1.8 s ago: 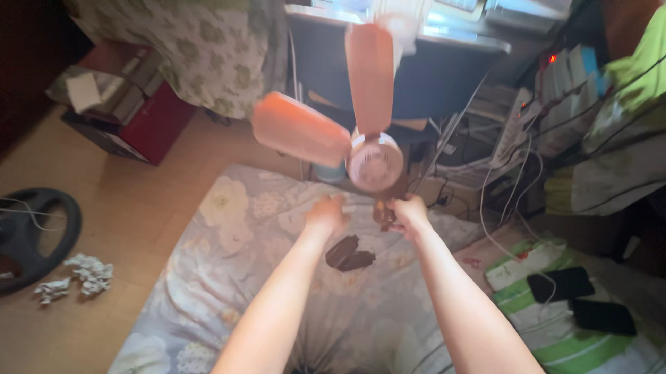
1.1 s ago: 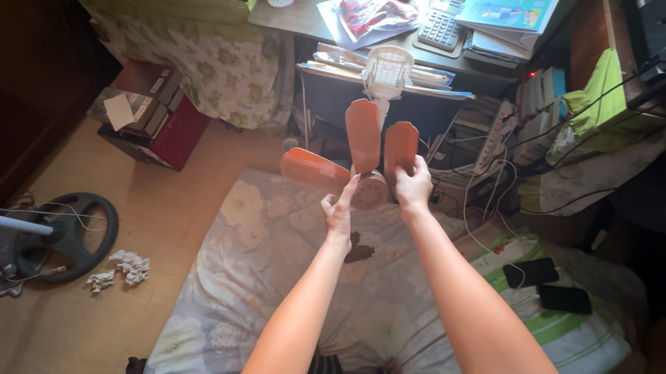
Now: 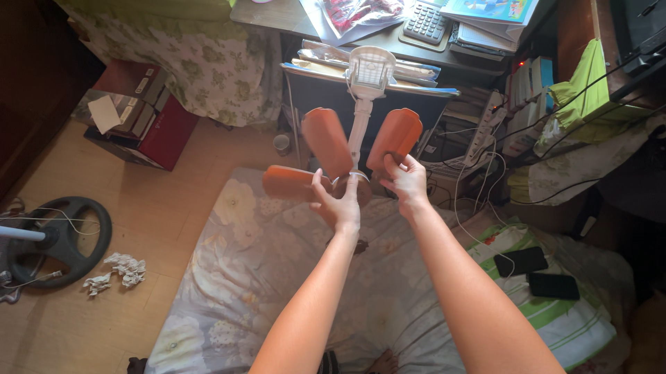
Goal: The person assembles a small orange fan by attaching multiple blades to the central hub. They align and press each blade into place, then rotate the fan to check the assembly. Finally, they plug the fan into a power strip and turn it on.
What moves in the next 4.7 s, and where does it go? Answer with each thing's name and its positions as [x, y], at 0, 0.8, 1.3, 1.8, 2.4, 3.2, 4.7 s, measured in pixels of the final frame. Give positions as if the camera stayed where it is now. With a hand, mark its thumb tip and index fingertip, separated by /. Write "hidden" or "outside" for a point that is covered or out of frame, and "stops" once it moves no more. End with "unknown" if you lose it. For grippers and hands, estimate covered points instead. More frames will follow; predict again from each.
orange fan blade: [394, 140] [381, 123] [341, 149] [412, 131] [394, 137] [378, 142] [361, 135]
left hand: [355, 176]/[315, 170] [376, 158]/[351, 148] [347, 138]/[352, 148] [280, 144]/[284, 153] [316, 173]/[279, 169] [340, 179]/[329, 192] [351, 162]/[348, 163]
right hand: [387, 156]/[385, 152] [390, 145]/[391, 133] [375, 164]/[362, 152] [402, 147]/[405, 139] [379, 157]/[383, 149] [371, 165]/[373, 148] [370, 157]/[356, 159]

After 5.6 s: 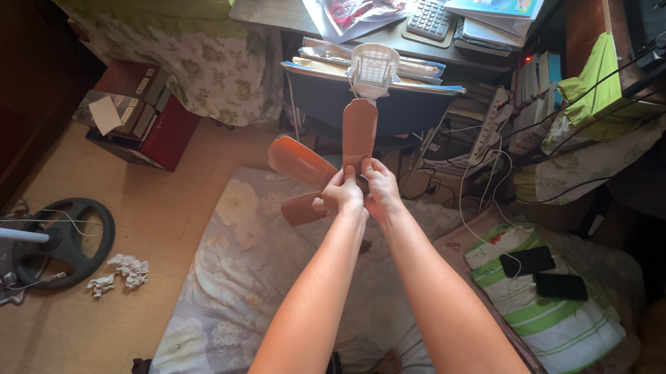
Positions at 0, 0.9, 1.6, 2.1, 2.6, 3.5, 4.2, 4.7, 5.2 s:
small clip fan with white stem and orange blades: [359, 187] [363, 187] [361, 186] [363, 186] [344, 222] stops
orange fan blade: [359, 133] [365, 135] [357, 132] [359, 132] [317, 161] stops
orange fan blade: [342, 241] [342, 241] [342, 241] [342, 241] [342, 241] [342, 241] [343, 228] [346, 230] [339, 224]
left hand: [349, 166]/[349, 167] [351, 158]/[349, 161] [347, 156]/[348, 163] [347, 161]/[331, 182] [324, 193]/[323, 199] [336, 237]/[332, 225] [344, 230]/[331, 220] [349, 243]/[332, 224] [343, 211]/[336, 207]
right hand: [367, 160]/[359, 159] [374, 159]/[364, 158] [367, 156]/[363, 156] [375, 155]/[364, 158] [395, 160]/[376, 159] [363, 203]/[359, 201] [351, 205]/[349, 202] [349, 211]/[346, 207] [347, 199]/[351, 195]

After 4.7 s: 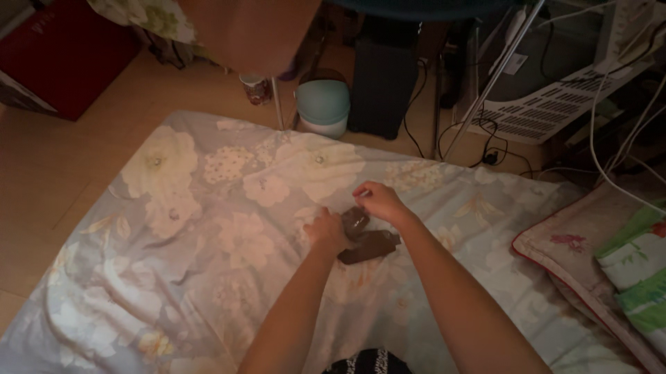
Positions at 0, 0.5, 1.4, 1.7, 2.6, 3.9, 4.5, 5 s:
orange fan blade: [354, 220] [341, 208] [408, 194] [476, 184] [400, 71] [392, 76] [403, 81] [345, 6]
left hand: [358, 250]/[334, 221] [350, 197]/[340, 195] [393, 146]/[420, 144] [454, 131]/[502, 137] [366, 46]/[432, 69] [377, 50]/[421, 91] [369, 20]/[431, 85] outside/[371, 11]
right hand: [359, 200]/[356, 195] [357, 180]/[364, 177] [411, 137]/[416, 111] [526, 57]/[511, 53] [404, 102]/[442, 8] [409, 45]/[398, 32] [404, 10]/[397, 36] [395, 32]/outside

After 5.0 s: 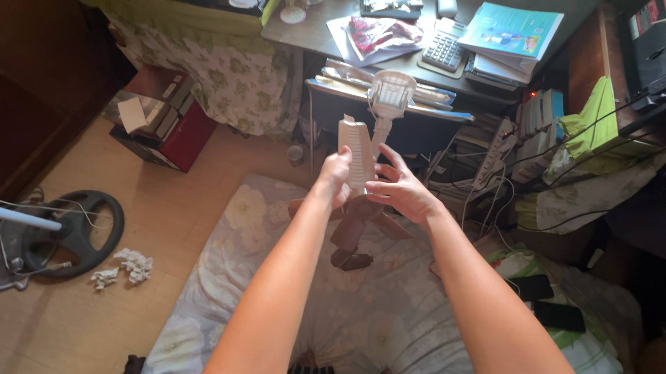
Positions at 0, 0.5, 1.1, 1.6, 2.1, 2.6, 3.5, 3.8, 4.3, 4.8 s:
orange fan blade: [300, 208] [300, 208] [300, 208] [300, 208] [300, 208] [314, 208] [325, 166] stops
orange fan blade: [356, 153] [366, 166] [362, 168] [370, 167] [379, 143] [390, 144] [399, 156] [396, 156] [393, 156] [379, 145]
left hand: [348, 146]/[366, 152] [356, 159]/[371, 162] [364, 165]/[375, 160] [370, 171]/[360, 160] [335, 154]/[322, 156] [367, 201]/[348, 215] [374, 202]/[352, 191] [374, 201]/[352, 190] [377, 191]/[366, 182] [368, 178]/[361, 177]
right hand: [372, 188]/[381, 148] [401, 155]/[390, 157] [368, 173]/[362, 150] [395, 164]/[398, 141] [399, 163]/[391, 151] [383, 168]/[386, 158] [384, 179]/[383, 170] [385, 181]/[384, 167] [383, 179]/[380, 174] [390, 165]/[369, 173]

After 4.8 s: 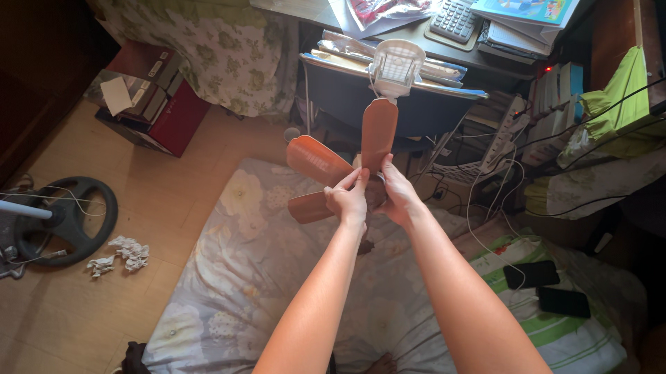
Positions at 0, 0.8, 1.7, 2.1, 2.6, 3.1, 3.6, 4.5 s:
small clip fan with white stem and orange blades: [371, 191] [371, 193] [370, 191] [370, 190] [370, 188] [371, 189] [368, 189] [403, 127]
orange fan blade: [317, 161] [311, 169] [311, 160] [313, 156] [311, 160] [311, 161] [305, 178] [307, 172]
orange fan blade: [378, 133] [371, 134] [369, 133] [373, 132] [372, 136] [370, 134] [350, 141] [352, 135]
left hand: [367, 169]/[359, 167] [362, 166]/[359, 165] [358, 165]/[354, 163] [359, 165]/[353, 162] [363, 162]/[356, 162] [359, 162]/[355, 160] [354, 179]/[349, 171] [386, 210]/[381, 220]
right hand: [390, 154]/[368, 163] [378, 161]/[370, 161] [376, 162]/[371, 162] [378, 163]/[369, 163] [382, 158]/[374, 156] [378, 159]/[376, 159] [371, 161]/[369, 163] [400, 167]/[397, 166]

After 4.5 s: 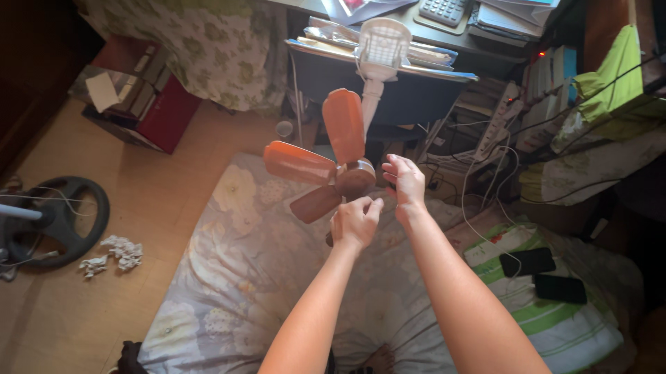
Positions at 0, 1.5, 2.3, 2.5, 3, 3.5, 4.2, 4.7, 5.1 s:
orange fan blade: hidden [338, 217] [351, 209] [373, 216] [420, 174] [410, 138] [387, 162] [389, 145] [392, 154]
left hand: [380, 200]/[375, 210] [336, 229]/[322, 210] [350, 206]/[342, 198] [350, 207]/[346, 208] [415, 245]/[411, 249] [391, 139]/[399, 149] [356, 129]/[401, 146] [394, 156]/[399, 135] [370, 174]/[386, 153]
right hand: [393, 157]/[391, 156] [352, 209]/[351, 204] [359, 222]/[359, 204] [373, 221]/[376, 205] [415, 186]/[431, 168] [408, 152]/[421, 133] [435, 141]/[434, 120] [398, 158]/[382, 123] [425, 135]/[439, 104]

